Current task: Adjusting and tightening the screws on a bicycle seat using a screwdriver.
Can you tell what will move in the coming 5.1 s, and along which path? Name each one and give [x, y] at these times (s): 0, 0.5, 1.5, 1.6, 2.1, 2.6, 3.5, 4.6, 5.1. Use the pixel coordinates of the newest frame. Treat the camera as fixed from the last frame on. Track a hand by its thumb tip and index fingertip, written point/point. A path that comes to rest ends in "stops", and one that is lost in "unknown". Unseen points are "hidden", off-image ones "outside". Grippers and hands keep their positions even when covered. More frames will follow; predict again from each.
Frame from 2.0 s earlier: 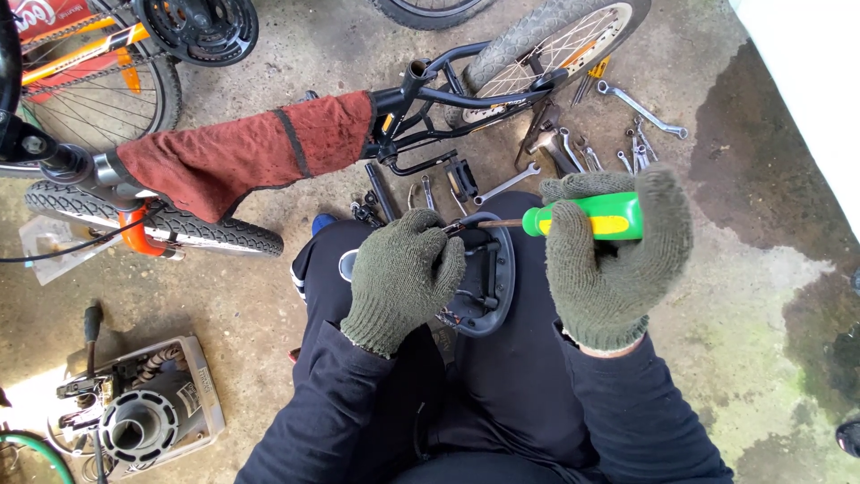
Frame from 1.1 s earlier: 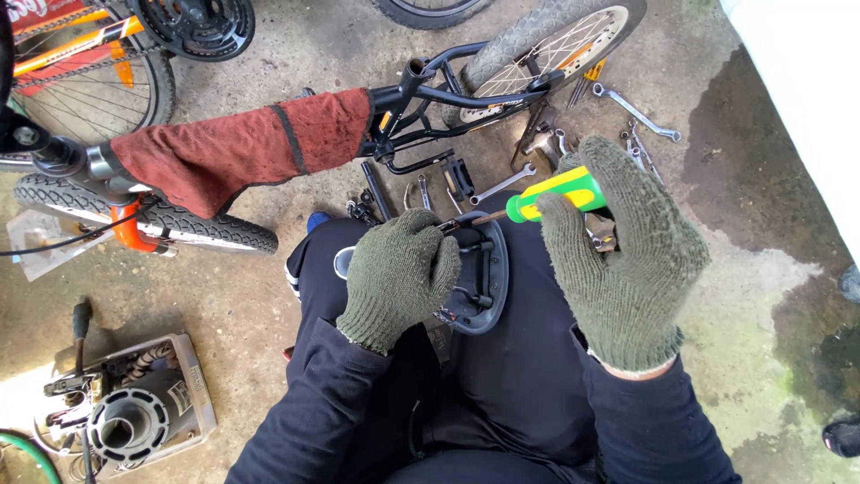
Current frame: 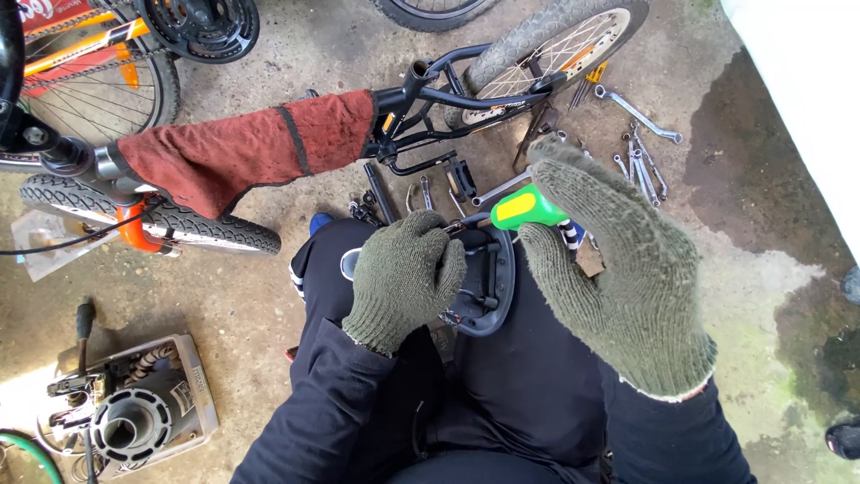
green and yellow screwdriver: [511, 211] [522, 206] [534, 212] [537, 224] [532, 212] [518, 200] [523, 201] [530, 198] [539, 222]
right hand: [528, 233]/[547, 163] [518, 209]/[570, 172] [563, 197]/[574, 177] [578, 206]/[560, 208] [629, 184]/[597, 177] [558, 152]/[527, 175] [548, 189]/[513, 184] [553, 162]/[556, 169] [639, 175]/[620, 188]

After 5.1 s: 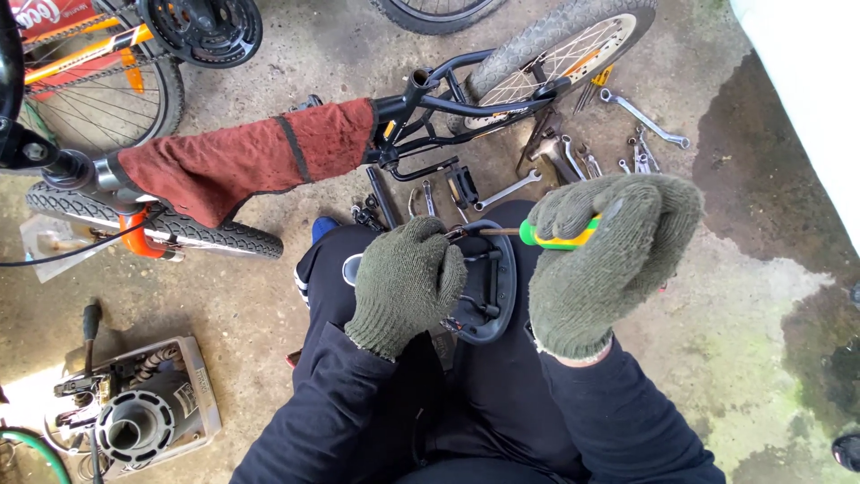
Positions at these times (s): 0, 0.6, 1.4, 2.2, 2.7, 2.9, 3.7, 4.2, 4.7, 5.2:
green and yellow screwdriver: [537, 233] [527, 220] [555, 261] [572, 267] [555, 289] [554, 288] [552, 280] [547, 287] [553, 278] [553, 279]
bicycle saddle: [468, 281] [469, 280] [472, 281] [458, 268] stops
left hand: [457, 254]/[446, 258] [458, 255]/[450, 256] [475, 274]/[452, 259] [457, 271]/[436, 256] [453, 264]/[440, 245] [454, 263]/[442, 242] [454, 263]/[439, 244] [458, 263]/[440, 245] stops
right hand: [637, 189]/[618, 201] [557, 218]/[555, 192] [606, 294]/[596, 242] [631, 321]/[637, 266] [587, 348]/[590, 305] [592, 348]/[587, 298] [578, 324]/[571, 290] [572, 353]/[579, 291] [582, 312]/[563, 288] [588, 342]/[584, 287]

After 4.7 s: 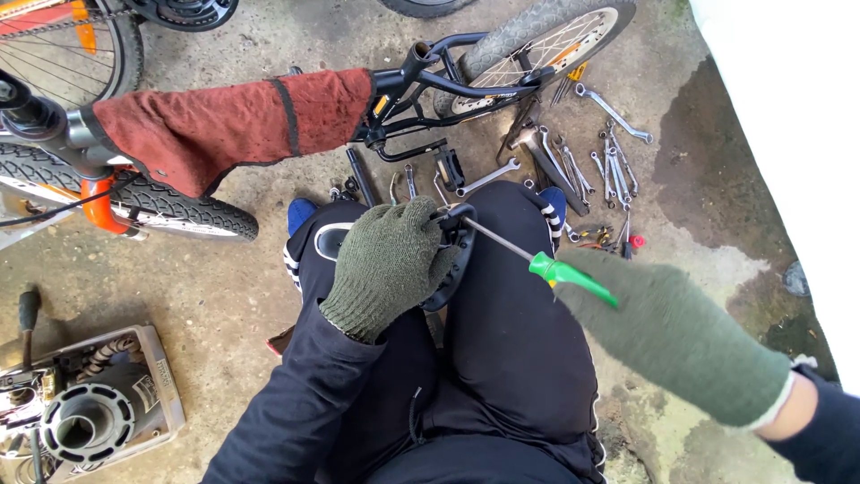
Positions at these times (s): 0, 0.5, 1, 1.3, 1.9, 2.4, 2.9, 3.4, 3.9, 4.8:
green and yellow screwdriver: [542, 266] [542, 268] [549, 272] [545, 267] [540, 266] [534, 263] [548, 247] [538, 247] [538, 245] [532, 242]
bicycle saddle: [442, 253] [444, 253] [444, 254] [446, 254] [447, 255] [446, 256] [445, 254] [442, 253] [437, 254] [416, 257]
right hand: [570, 300]/[550, 276] [577, 328]/[572, 276] [586, 321]/[559, 271] [586, 322]/[561, 270] [573, 325]/[557, 272] [556, 311]/[549, 258] [570, 274]/[572, 251] [574, 280]/[555, 236] [580, 269]/[546, 248] [550, 242]/[549, 232]

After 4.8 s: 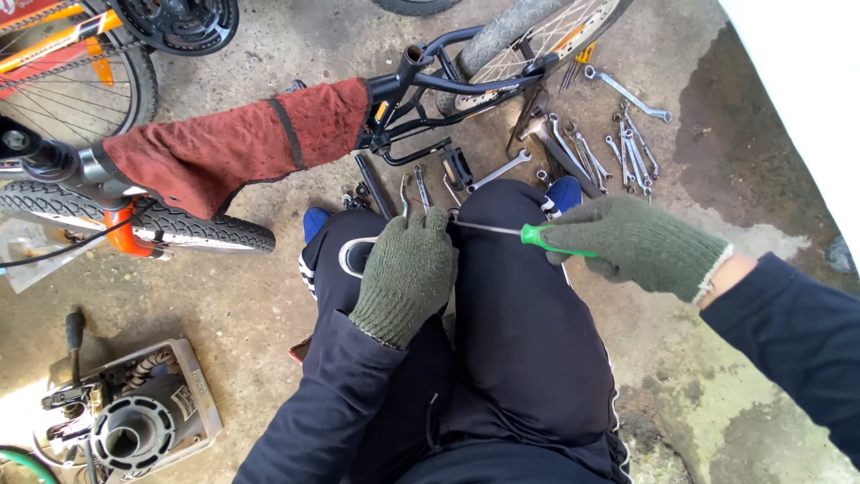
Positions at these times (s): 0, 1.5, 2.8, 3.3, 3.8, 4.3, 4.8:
green and yellow screwdriver: [531, 235] [541, 254] [547, 240] [534, 133] [559, 18] [558, 28] [542, 49]
bicycle saddle: [417, 258] [441, 256] [441, 250] [452, 172] [452, 61] [453, 122] [386, 89]
left hand: [447, 245]/[444, 219] [448, 251]/[430, 239] [434, 240]/[417, 226] [428, 166]/[415, 178] [428, 70]/[386, 44] [435, 166]/[437, 149] [378, 125]/[365, 103]
right hand: [548, 234]/[548, 224] [580, 301]/[580, 249] [604, 251]/[571, 237] [500, 194]/[522, 160] [504, 75]/[524, 43] [538, 86]/[527, 66] [524, 94]/[529, 61]

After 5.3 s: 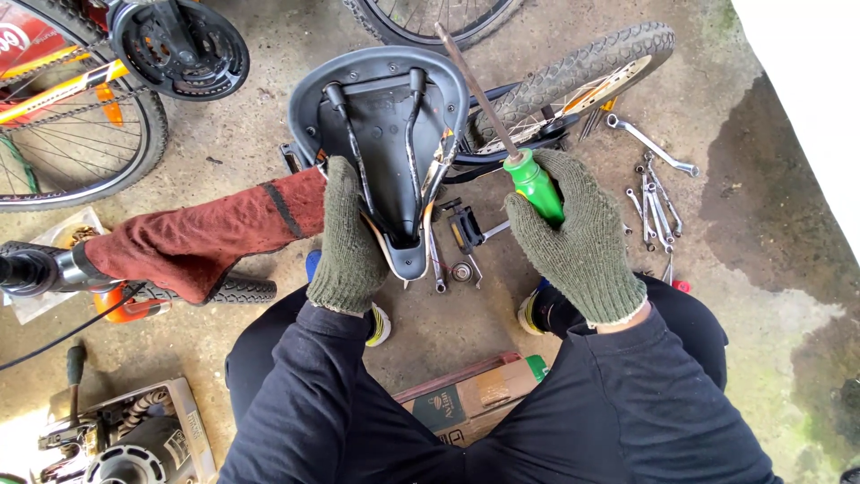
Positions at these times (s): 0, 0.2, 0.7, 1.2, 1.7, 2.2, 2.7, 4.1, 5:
green and yellow screwdriver: [516, 159] [518, 155] [474, 176] [524, 141] [507, 191] [521, 209] [541, 210] [535, 227] [510, 201]
bicycle saddle: [387, 148] [393, 153] [392, 150] [396, 149] [454, 136] [479, 156] [491, 165] [481, 176] [412, 178]
left hand: [343, 161]/[376, 147] [358, 157]/[380, 164] [367, 163]/[392, 140] [341, 159]/[386, 148] [390, 146]/[418, 150] [429, 157]/[444, 135] [448, 140]/[437, 127] [498, 223]/[467, 187] [431, 217]/[405, 171]
right hand: [516, 204]/[535, 155] [521, 205]/[539, 150] [468, 220]/[491, 172] [514, 193]/[535, 148] [442, 230]/[498, 179] [485, 236]/[518, 188] [497, 224]/[549, 184] [500, 258]/[524, 196] [521, 240]/[517, 200]

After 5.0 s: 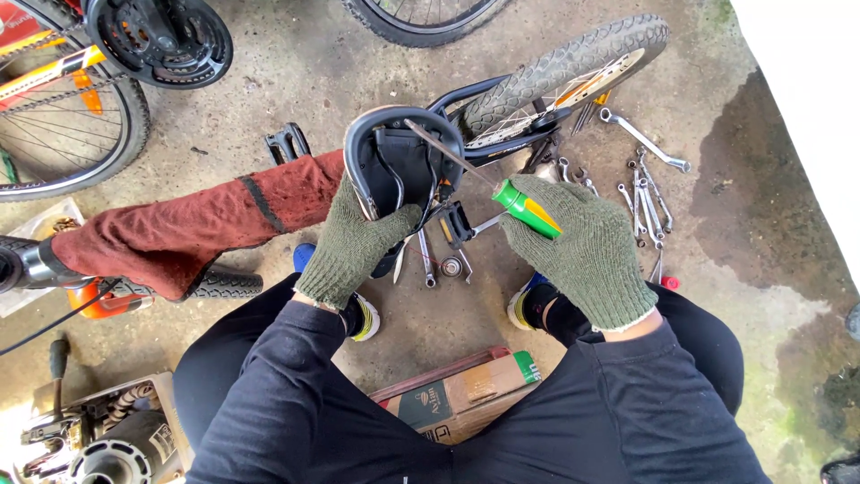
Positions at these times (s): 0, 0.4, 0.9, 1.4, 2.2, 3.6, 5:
green and yellow screwdriver: [501, 192] [493, 196] [497, 207] [491, 230] [484, 203] [452, 192] [443, 250]
bicycle saddle: [400, 168] [395, 179] [391, 196] [390, 204] [391, 202] [363, 268] [379, 254]
left hand: [420, 209]/[394, 160] [426, 211]/[377, 150] [391, 246]/[388, 163] [395, 260]/[381, 171] [402, 239]/[378, 172] [350, 268]/[337, 235] [376, 253]/[371, 251]
right hand: [513, 233]/[509, 191] [509, 234]/[503, 192] [512, 239]/[518, 209] [506, 241]/[502, 212] [503, 235]/[516, 198] [468, 212]/[475, 178] [455, 260]/[453, 231]

